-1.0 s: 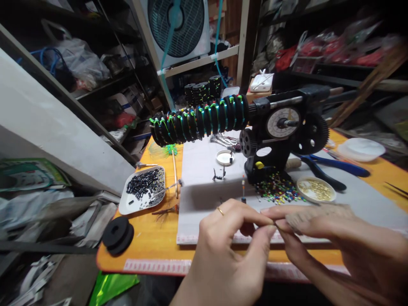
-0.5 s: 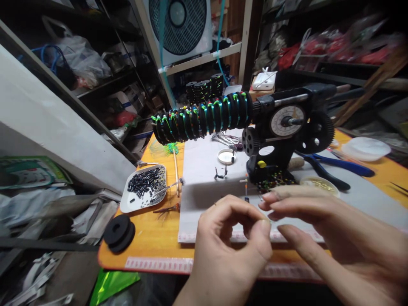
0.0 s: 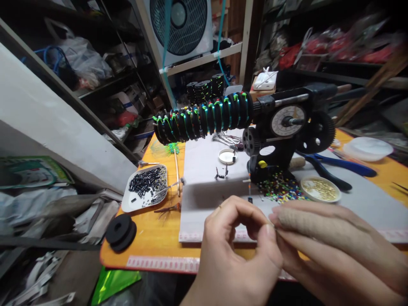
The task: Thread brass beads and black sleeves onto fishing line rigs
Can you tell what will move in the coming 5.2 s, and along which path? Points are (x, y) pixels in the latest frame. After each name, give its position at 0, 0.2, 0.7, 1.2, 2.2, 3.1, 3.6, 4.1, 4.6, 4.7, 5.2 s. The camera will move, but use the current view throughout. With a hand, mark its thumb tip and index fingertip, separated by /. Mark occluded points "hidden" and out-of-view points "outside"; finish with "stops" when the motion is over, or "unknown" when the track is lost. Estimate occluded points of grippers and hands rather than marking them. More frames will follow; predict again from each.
small brass bead on thin fishing line: (271, 224) (277, 225) (268, 223) (271, 226) (271, 243) (278, 242) (282, 241) (282, 241) (281, 242) (283, 243) (275, 240)
left hand: (266, 226)/(269, 233) (271, 228)/(280, 229) (278, 236)/(263, 228) (265, 226)/(266, 231) (276, 243)/(275, 247) (283, 241)/(280, 250) (283, 253)/(293, 254) (266, 230)/(277, 231) (272, 240)/(278, 254) (269, 239)/(276, 253) (278, 231)/(249, 245)

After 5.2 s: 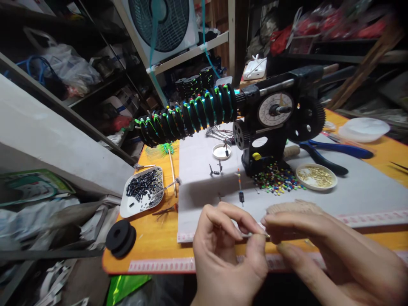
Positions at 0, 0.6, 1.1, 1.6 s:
left hand: (266, 227)/(240, 243) (255, 229)/(253, 229) (230, 224)/(240, 228) (230, 228)/(237, 230)
right hand: (275, 260)/(272, 238) (272, 237)/(261, 234) (263, 237)/(250, 230) (266, 236)/(256, 227)

